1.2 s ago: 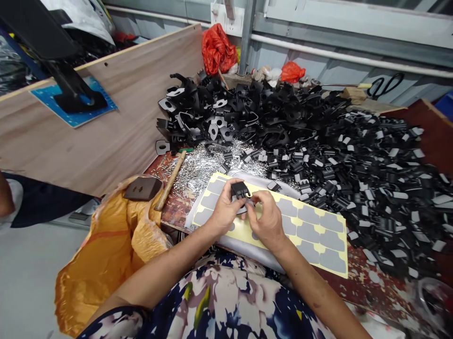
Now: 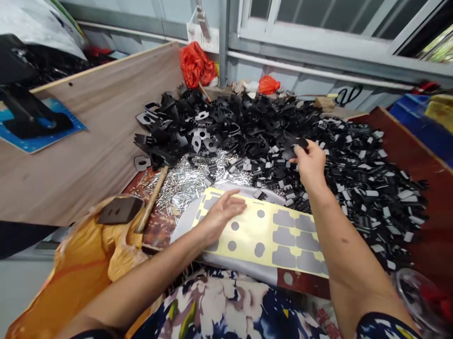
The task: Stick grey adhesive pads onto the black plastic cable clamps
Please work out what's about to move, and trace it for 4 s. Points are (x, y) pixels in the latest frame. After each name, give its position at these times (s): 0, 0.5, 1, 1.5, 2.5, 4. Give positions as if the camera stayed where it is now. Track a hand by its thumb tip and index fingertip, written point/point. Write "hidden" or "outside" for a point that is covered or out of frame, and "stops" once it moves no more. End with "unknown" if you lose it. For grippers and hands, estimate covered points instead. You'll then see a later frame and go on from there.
black plastic cable clamp: (297, 146) (220, 204) (220, 204) (226, 215) (226, 213) (133, 133)
grey adhesive pad: hidden (204, 242) (206, 261) (230, 225) (227, 229) (148, 138)
left hand: (245, 207)/(240, 191) (223, 206)/(221, 191) (229, 207)/(226, 192) (223, 201)/(233, 200) (235, 218)/(228, 202) (155, 154)/(138, 125)
right hand: (290, 146)/(288, 144) (226, 252)/(215, 252) (225, 259)/(221, 253) (242, 219)/(246, 214) (236, 223)/(232, 221) (253, 231)/(250, 219)

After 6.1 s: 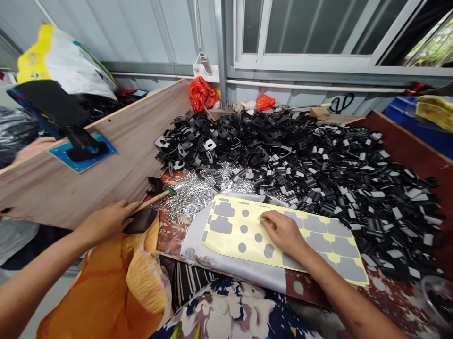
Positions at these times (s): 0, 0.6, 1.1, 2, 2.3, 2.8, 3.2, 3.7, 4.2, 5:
black plastic cable clamp: hidden hidden (228, 199) (227, 200) (231, 208) (232, 210) (232, 210) (235, 220) hidden hidden
black plastic cable clamp: hidden hidden hidden hidden hidden hidden hidden hidden (254, 154) (223, 237)
grey adhesive pad: hidden hidden hidden (235, 219) (234, 218) (233, 219) (234, 223) (230, 231) hidden hidden
wooden stick with green tip: (134, 208) (125, 214) stops
left hand: (135, 213)/(144, 205) (232, 237)/(239, 223) (228, 198)/(228, 182) (231, 195)/(231, 188) (225, 195)/(236, 197) (227, 197)/(237, 199) (240, 214)/(234, 201) (232, 218)/(236, 202) (227, 196)/(228, 191) (224, 237)/(235, 221)
right hand: (264, 219)/(260, 219) (227, 164)/(220, 164) (232, 211)/(237, 204) (248, 222)/(247, 215) (248, 215)/(249, 209) (246, 216)/(248, 210) (244, 218)/(244, 212) (249, 223)/(247, 219) (258, 155)/(255, 147) (241, 213)/(232, 209)

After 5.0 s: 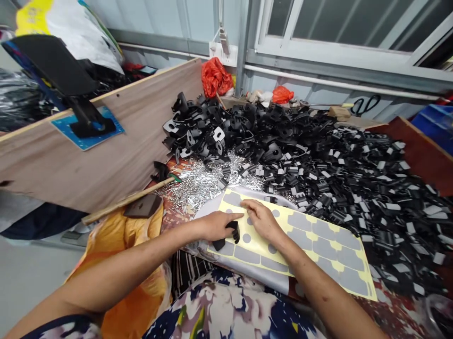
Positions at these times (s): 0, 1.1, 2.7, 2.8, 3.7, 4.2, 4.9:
black plastic cable clamp: (229, 233) (228, 211) (226, 212) (228, 214) hidden hidden hidden
black plastic cable clamp: hidden hidden hidden hidden hidden (267, 154) (245, 180)
grey adhesive pad: (233, 199) (233, 223) (229, 231) (231, 233) hidden hidden hidden
yellow backing sheet of grey pads: (285, 235) (282, 232) (282, 232) (282, 232) (224, 216) (223, 213) (221, 229)
left hand: (230, 232)/(241, 217) (220, 201)/(231, 197) (236, 220)/(229, 203) (236, 222)/(229, 206) (226, 198)/(225, 191) (239, 213)/(238, 215) (231, 184)/(242, 168)
right hand: (248, 210)/(239, 205) (246, 217)/(251, 215) (240, 223)/(238, 219) (240, 225)/(239, 217) unknown

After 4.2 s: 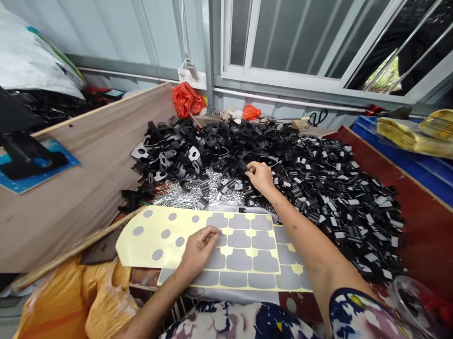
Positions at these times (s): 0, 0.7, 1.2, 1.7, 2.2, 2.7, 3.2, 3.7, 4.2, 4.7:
black plastic cable clamp: (243, 168) (224, 197) (215, 227) (223, 240) (226, 239) (225, 237) (229, 253) hidden hidden hidden
black plastic cable clamp: hidden hidden hidden hidden hidden hidden hidden (232, 197) (202, 230) (209, 234)
grey adhesive pad: hidden (217, 262) (213, 272) (229, 252) (227, 249) (226, 253) (224, 274) hidden hidden hidden
yellow backing sheet of grey pads: (200, 239) (196, 259) (196, 259) (196, 259) (196, 259) (196, 259) (196, 259) (196, 259) (198, 253) (195, 254)
left hand: (220, 234)/(220, 235) (210, 203)/(220, 186) (225, 229)/(220, 215) (218, 228)/(226, 224) (221, 226)/(228, 225) (232, 242)/(226, 225) (234, 257)/(233, 241) (207, 212)/(204, 199) (207, 225)/(201, 213) (208, 226)/(211, 217)
right hand: (249, 172)/(247, 170) (237, 246)/(229, 245) (231, 285)/(226, 287) (242, 242)/(244, 238) (240, 242)/(240, 239) (239, 245)/(238, 244) (235, 254)/(234, 241) (241, 206)/(235, 209) (231, 249)/(221, 247) (236, 240)/(235, 229)

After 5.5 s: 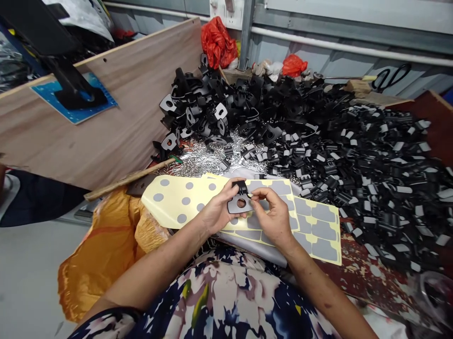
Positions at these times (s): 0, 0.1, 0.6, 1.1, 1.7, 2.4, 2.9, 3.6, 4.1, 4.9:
black plastic cable clamp: (239, 195) (238, 193) (244, 205) hidden hidden hidden hidden hidden hidden hidden
black plastic cable clamp: hidden hidden hidden (271, 133) (217, 180) (227, 184) (237, 188) (237, 188) (235, 190) hidden
grey adhesive pad: (240, 204) (239, 208) (240, 217) hidden hidden hidden hidden hidden hidden hidden
grey adhesive pad: hidden hidden hidden hidden (236, 186) (243, 197) (238, 198) (237, 197) (239, 205) hidden
yellow backing sheet of grey pads: (221, 203) (221, 203) (221, 203) (221, 203) (219, 202) (199, 188) stops
left hand: (243, 189)/(244, 182) (249, 196)/(243, 183) (245, 205)/(248, 185) (242, 175)/(241, 168) (221, 177)/(214, 167) (228, 176)/(229, 170) (232, 176)/(239, 176) (232, 175)/(239, 176) (242, 194)/(235, 180) (240, 176)/(239, 172)
right hand: (254, 200)/(252, 195) (252, 202)/(249, 198) (252, 209)/(250, 198) (276, 134)/(272, 134) (255, 192)/(245, 187) (256, 193)/(257, 184) (251, 193)/(252, 185) (251, 193)/(251, 186) (246, 200)/(243, 186) (289, 129)/(283, 118)

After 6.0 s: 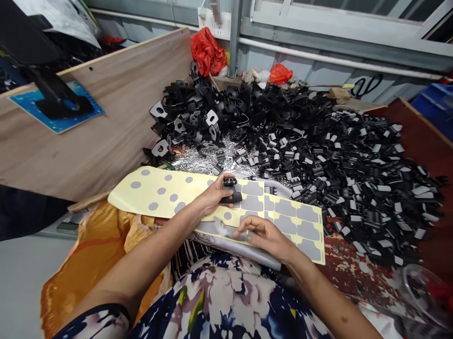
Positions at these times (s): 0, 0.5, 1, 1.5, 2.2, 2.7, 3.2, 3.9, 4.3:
black plastic cable clamp: (231, 191) (237, 197) (237, 197) (223, 203) hidden hidden hidden hidden hidden
black plastic cable clamp: hidden hidden hidden hidden (246, 147) (214, 189) (218, 190) (230, 199) (230, 200)
grey adhesive pad: (226, 229) (240, 206) (236, 206) (228, 217) hidden hidden hidden hidden hidden
grey adhesive pad: hidden hidden hidden hidden (230, 199) (230, 200) (243, 211) (236, 211) (236, 209)
left hand: (238, 193)/(234, 177) (235, 183)/(243, 183) (233, 183)/(242, 183) (231, 210)/(227, 193) (181, 211)/(184, 197) (219, 185)/(211, 175) (221, 185)/(218, 176) (226, 186)/(233, 185) (226, 188)/(233, 187)
right hand: (243, 238)/(238, 232) (253, 202)/(257, 196) (250, 202)/(252, 198) (240, 209)/(251, 185) (248, 159)/(245, 161) (247, 207)/(238, 202) (253, 205)/(257, 201) (248, 204)/(251, 204) (250, 204)/(251, 205)

